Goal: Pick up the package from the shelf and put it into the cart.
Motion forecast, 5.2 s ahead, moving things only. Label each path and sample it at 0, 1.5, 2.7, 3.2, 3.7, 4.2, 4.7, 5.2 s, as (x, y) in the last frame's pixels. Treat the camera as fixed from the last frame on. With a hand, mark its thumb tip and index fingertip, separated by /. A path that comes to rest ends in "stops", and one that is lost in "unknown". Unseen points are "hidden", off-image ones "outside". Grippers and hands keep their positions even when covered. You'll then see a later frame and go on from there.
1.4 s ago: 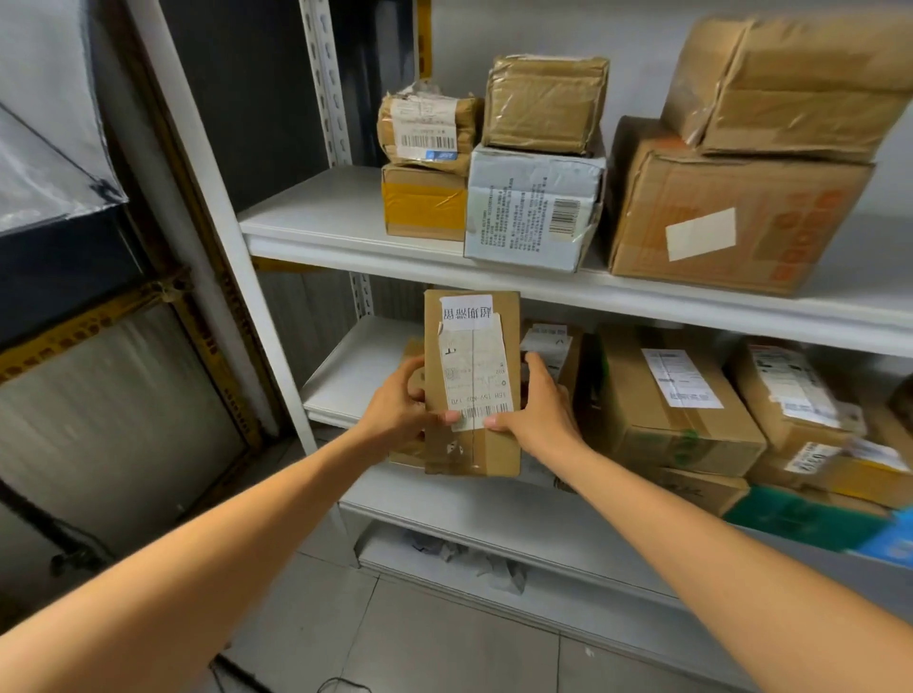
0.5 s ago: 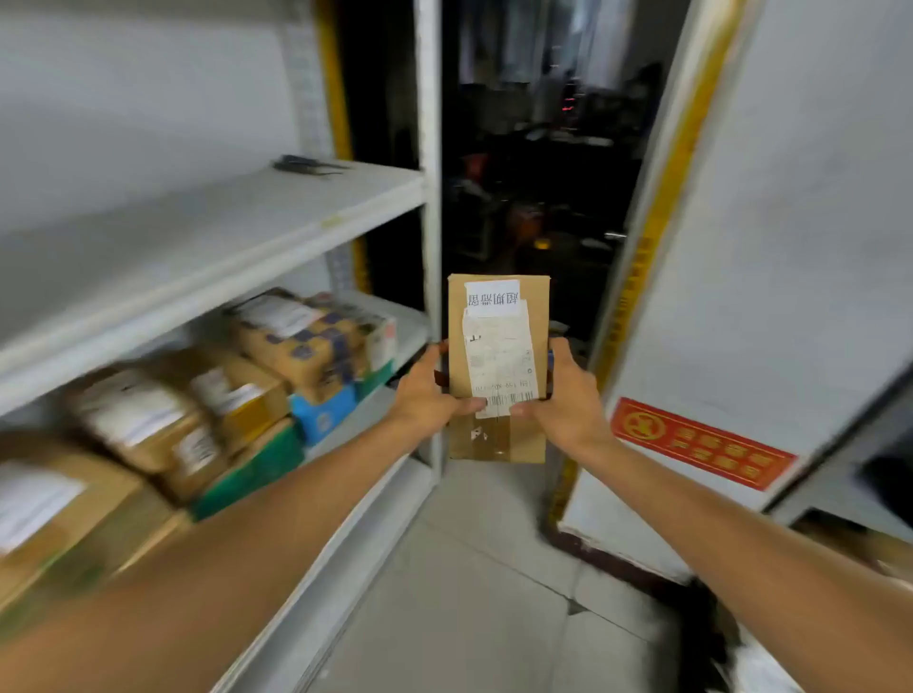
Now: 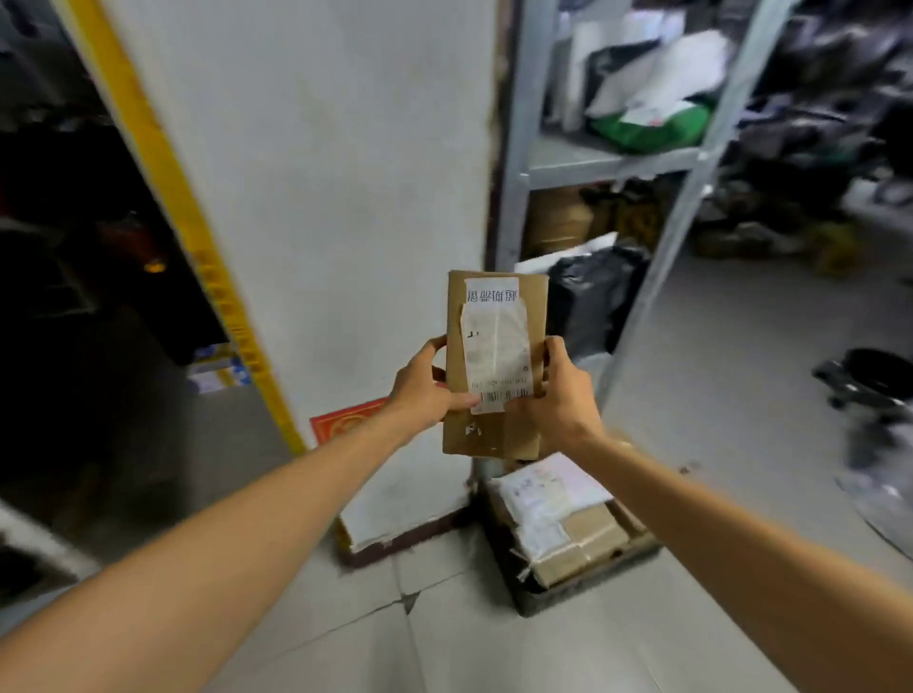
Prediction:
narrow brown box with long white label: (495, 364) (622, 507) (625, 463) (625, 463) hidden hidden hidden hidden
left hand: (483, 393)/(451, 335) (605, 500)/(612, 489) (634, 450)/(643, 445) (773, 273)/(789, 262) (713, 227)/(716, 209) (472, 231)/(463, 211) (9, 421)/outside unknown
right hand: (510, 393)/(531, 358) (617, 519)/(637, 520) (654, 452)/(668, 443) (790, 290)/(830, 269) (751, 234)/(777, 203) (496, 214)/(498, 186) (87, 397)/(75, 342) unknown

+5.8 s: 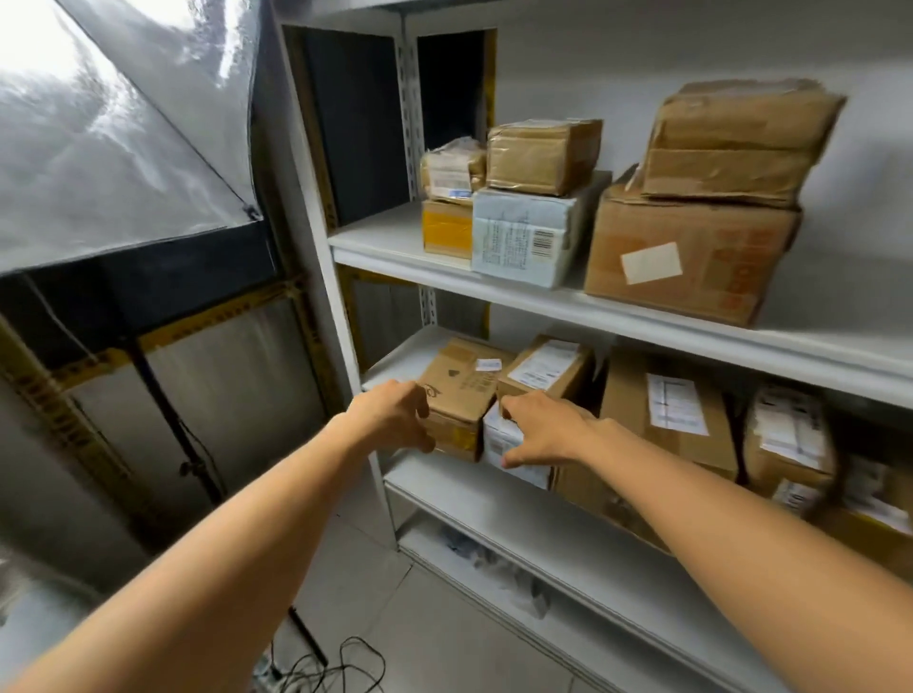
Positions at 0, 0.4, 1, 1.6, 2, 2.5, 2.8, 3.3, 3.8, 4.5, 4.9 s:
brown box with heart print: (462, 389) (462, 389) (462, 389) (456, 382) (445, 386) (420, 380) (405, 399) (430, 484) (615, 502) hidden hidden
left hand: (433, 442)/(430, 412) (418, 415)/(419, 392) (427, 391)/(426, 373) (437, 390)/(425, 380) (413, 411)/(415, 384) (398, 388)/(393, 372) (384, 416)/(374, 375) (393, 511)/(393, 437) (574, 525)/(549, 404) outside unknown
right hand: (496, 461)/(506, 420) (463, 434)/(475, 398) (468, 425)/(484, 404) (461, 410)/(481, 397) (451, 406)/(481, 398) (425, 411)/(451, 384) (414, 436)/(452, 377) (440, 535)/(474, 473) (620, 584)/(728, 483) unknown

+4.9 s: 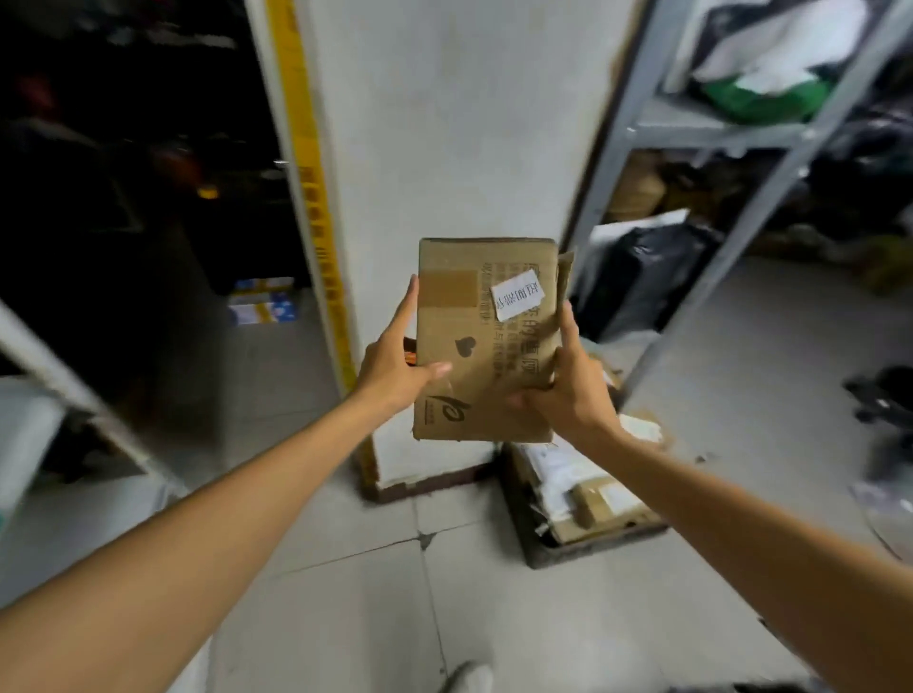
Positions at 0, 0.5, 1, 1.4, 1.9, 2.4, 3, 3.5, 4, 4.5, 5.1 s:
brown box with heart print: (486, 339) (629, 324) (698, 346) (673, 388) (650, 409) (644, 410) (640, 412) (640, 412) (640, 412) hidden hidden
left hand: (450, 368)/(413, 274) (597, 329)/(598, 253) (670, 335)/(688, 293) (655, 374)/(673, 351) (632, 396)/(640, 384) (627, 396)/(630, 385) (688, 360)/(695, 350) (774, 261)/(791, 240) (655, 216)/(652, 190) (303, 214)/(274, 176) unknown
right hand: (515, 400)/(568, 293) (631, 370)/(707, 317) (685, 362)/(749, 345) (669, 393)/(709, 388) (647, 421)/(679, 411) (642, 418)/(677, 418) (702, 377)/(728, 383) (800, 278)/(833, 263) (712, 228)/(721, 200) (367, 200)/(339, 141) outside

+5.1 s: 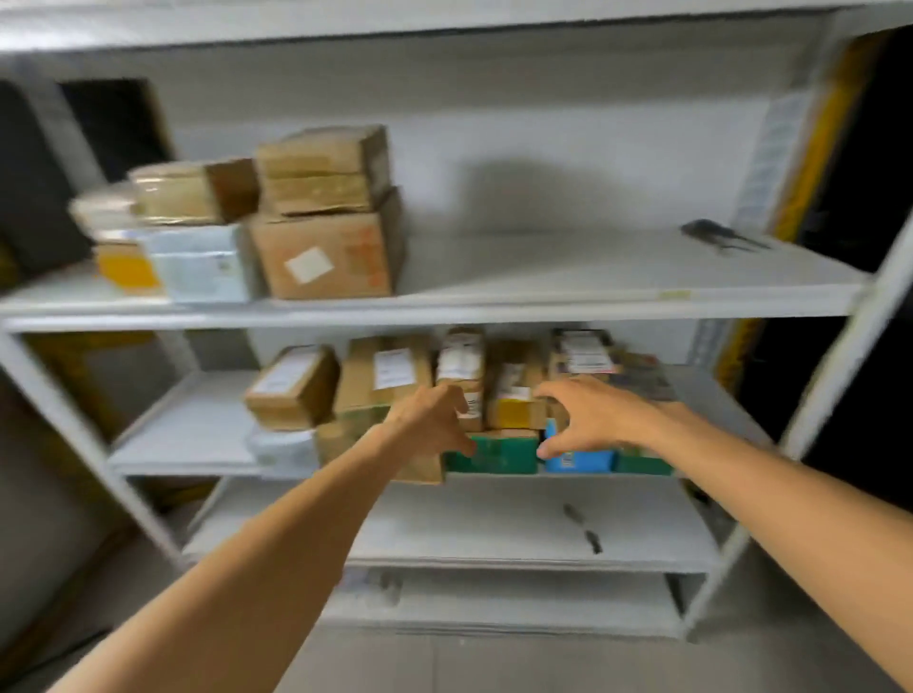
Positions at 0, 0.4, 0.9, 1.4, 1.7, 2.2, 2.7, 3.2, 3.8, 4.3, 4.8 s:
small brown box with marked white label: (292, 386) (292, 386) (292, 386) (292, 386) (293, 380) (291, 383) (272, 383) (335, 372) (760, 486) hidden hidden
left hand: (477, 447)/(468, 412) (297, 464)/(288, 426) (246, 432)/(245, 404) (254, 399)/(247, 373) (271, 371)/(262, 372) (250, 407)/(267, 369) (227, 415)/(240, 363) (289, 412)/(300, 348) (682, 517)/(716, 425) unknown
right hand: (534, 452)/(531, 392) (330, 461)/(336, 406) (283, 418)/(298, 384) (288, 392)/(311, 359) (282, 384)/(309, 359) (279, 413)/(321, 365) (258, 412)/(302, 353) (322, 409)/(354, 351) (729, 548)/(867, 466) unknown

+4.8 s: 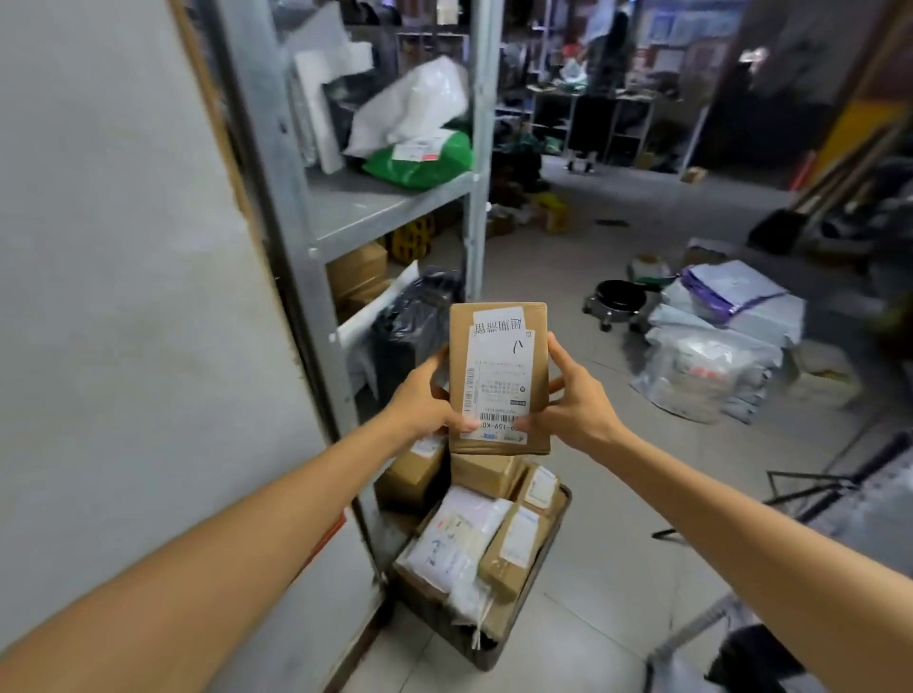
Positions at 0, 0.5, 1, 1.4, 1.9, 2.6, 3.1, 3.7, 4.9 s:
small brown box with marked white label: (499, 377) (571, 355) (570, 382) (555, 445) (537, 463) (541, 467) (538, 475) (538, 475) hidden
left hand: (476, 431)/(458, 357) (547, 385)/(535, 331) (547, 400)/(548, 364) (538, 455)/(539, 429) (532, 460)/(538, 440) (534, 467)/(539, 449) (545, 426)/(548, 414) (546, 343)/(537, 322) unknown
right hand: (521, 422)/(538, 329) (580, 387)/(610, 329) (573, 402)/(602, 370) (559, 461)/(573, 437) (545, 482)/(558, 465) (545, 483)/(556, 480) (565, 438)/(574, 426) (593, 350)/(595, 321) unknown

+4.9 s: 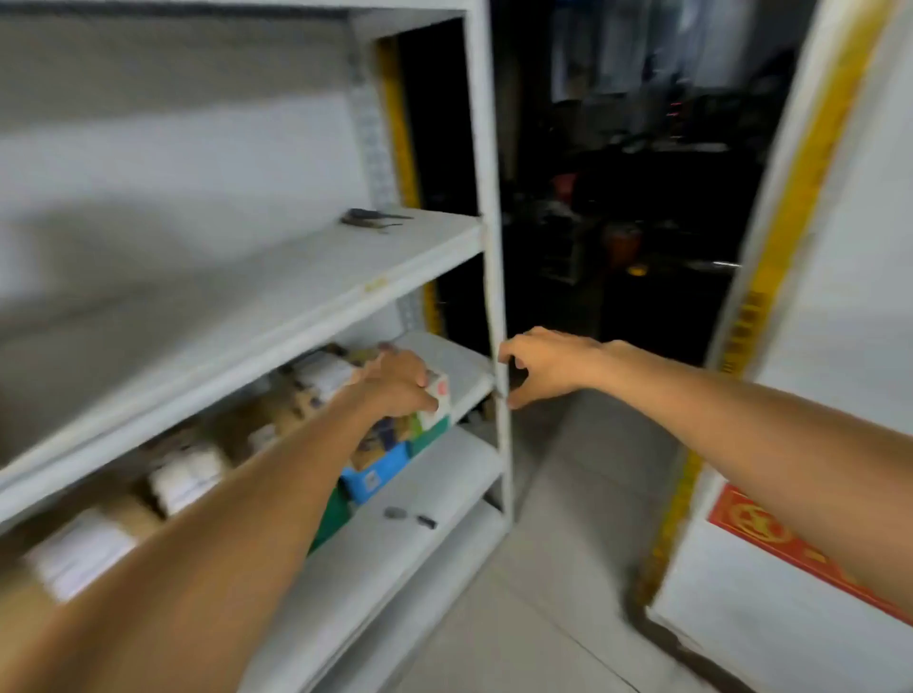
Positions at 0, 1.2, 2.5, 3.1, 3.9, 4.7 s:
left hand: (435, 406)/(423, 388) outside outside outside outside outside
right hand: (502, 406)/(497, 359) outside outside outside outside outside

